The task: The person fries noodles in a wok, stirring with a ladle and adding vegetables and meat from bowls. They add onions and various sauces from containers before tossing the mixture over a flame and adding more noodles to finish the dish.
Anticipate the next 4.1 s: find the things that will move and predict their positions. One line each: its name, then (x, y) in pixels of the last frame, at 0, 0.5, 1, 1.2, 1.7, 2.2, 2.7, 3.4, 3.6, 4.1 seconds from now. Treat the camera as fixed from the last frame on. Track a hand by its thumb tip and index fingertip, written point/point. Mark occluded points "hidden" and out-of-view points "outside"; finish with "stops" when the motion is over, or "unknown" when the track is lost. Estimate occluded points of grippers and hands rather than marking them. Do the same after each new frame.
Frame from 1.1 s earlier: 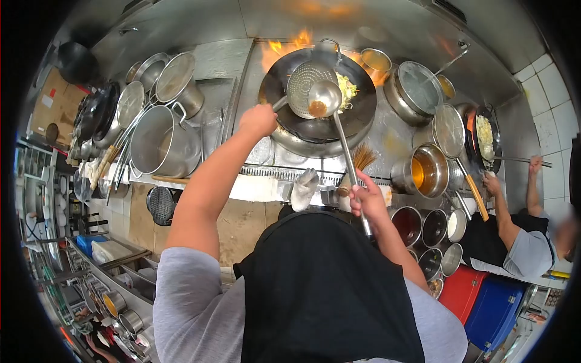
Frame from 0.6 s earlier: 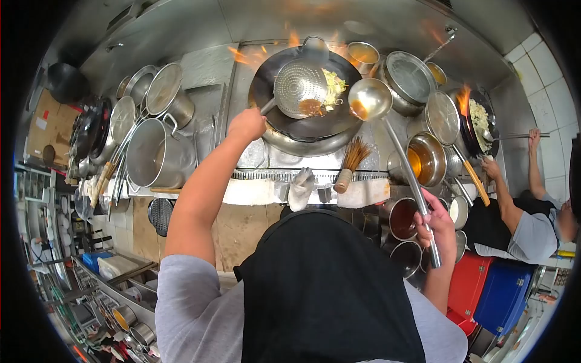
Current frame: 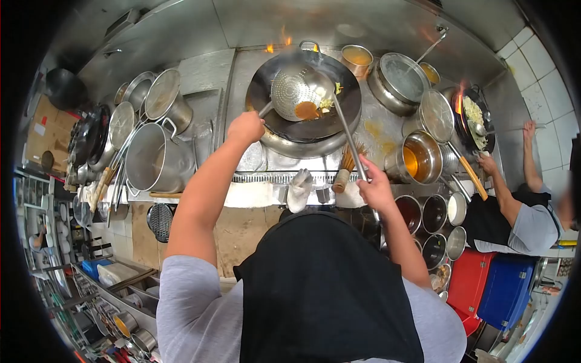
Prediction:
perforated metal skimmer: (295, 93) (264, 86) (240, 160) stops
long-handled metal ladle: (345, 127) (393, 147) (398, 127) (364, 112) (329, 118) (358, 115) (341, 136) (358, 148) (342, 139) (333, 113)
left hand: (263, 122)/(254, 123) (248, 143)/(246, 143) (248, 208)/(249, 210) (250, 207)/(247, 208) (275, 179)/(268, 169) (309, 145)/(304, 144) stops
right hand: (358, 182)/(361, 155) (434, 213)/(420, 189) (420, 181)/(414, 158) (379, 152)/(378, 132) (380, 163)/(369, 144) (364, 153)/(368, 131) (377, 199)/(373, 172) (403, 224)/(397, 194) (375, 205)/(373, 177) (349, 154)/(348, 132)

